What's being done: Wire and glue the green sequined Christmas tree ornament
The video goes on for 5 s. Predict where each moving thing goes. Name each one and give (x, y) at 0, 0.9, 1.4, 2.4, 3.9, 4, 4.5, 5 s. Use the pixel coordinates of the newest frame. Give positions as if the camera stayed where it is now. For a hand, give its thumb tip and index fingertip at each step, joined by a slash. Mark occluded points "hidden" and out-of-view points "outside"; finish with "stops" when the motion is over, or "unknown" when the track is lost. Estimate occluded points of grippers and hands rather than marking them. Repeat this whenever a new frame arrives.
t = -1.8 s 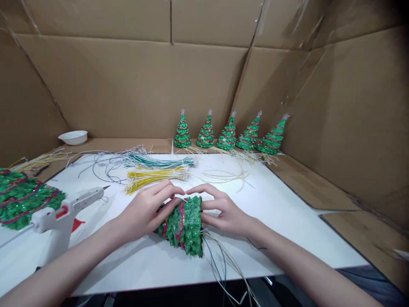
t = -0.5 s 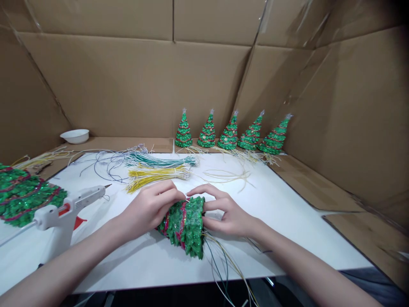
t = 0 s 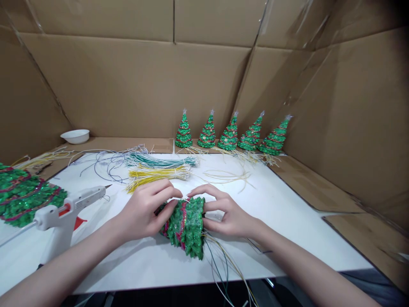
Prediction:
right hand: (198, 220)/(195, 221) (198, 220)/(193, 221) (201, 216)/(201, 224) (198, 222)/(193, 221) (203, 222)/(204, 226) (204, 222)/(204, 226) (203, 222)/(203, 225) (202, 222)/(198, 224)

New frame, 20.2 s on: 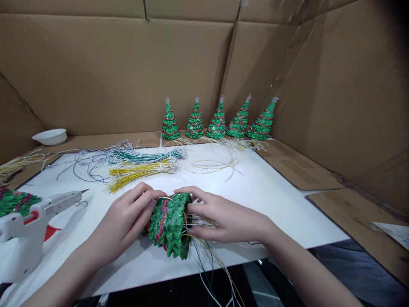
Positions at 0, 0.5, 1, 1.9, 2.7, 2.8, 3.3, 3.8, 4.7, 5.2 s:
left hand: (151, 203)/(166, 199) (152, 203)/(167, 199) (151, 204)/(167, 200) (152, 203)/(167, 200) (153, 203)/(167, 199) (153, 204)/(167, 200) (153, 203)/(167, 199) (152, 204)/(166, 202) (155, 194)/(163, 196) (155, 195)/(162, 197)
right hand: (190, 235)/(184, 227) (190, 233)/(183, 224) (191, 233)/(182, 224) (190, 234)/(182, 225) (191, 234)/(182, 226) (191, 234)/(182, 226) (191, 235)/(180, 225) (190, 230)/(182, 225) (183, 210)/(179, 215) (185, 210)/(177, 214)

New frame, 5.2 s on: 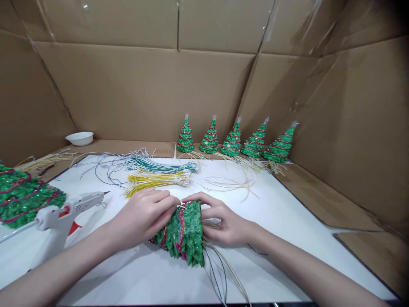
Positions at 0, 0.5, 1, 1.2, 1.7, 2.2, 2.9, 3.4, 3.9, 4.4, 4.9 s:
thin yellow wire with white tip: (181, 206) (176, 203) (166, 195) (164, 195) (171, 198) (184, 204) (180, 204) stops
left hand: (172, 208)/(178, 210) (166, 200)/(173, 203) (150, 188)/(151, 190) (144, 187)/(148, 188) (151, 189)/(154, 195) (178, 201)/(181, 210) (171, 200)/(174, 207) (164, 195)/(171, 208) (171, 196)/(170, 205) (174, 203)/(166, 216) (171, 202)/(165, 215)
right hand: (200, 228)/(191, 231) (199, 225)/(201, 233) (205, 217)/(211, 227) (207, 220)/(211, 228) (206, 223)/(212, 233) (197, 231)/(196, 232) (199, 228)/(203, 232) (195, 230)/(191, 232) (194, 227)/(192, 234) (197, 224)/(194, 236) (196, 223)/(193, 236)

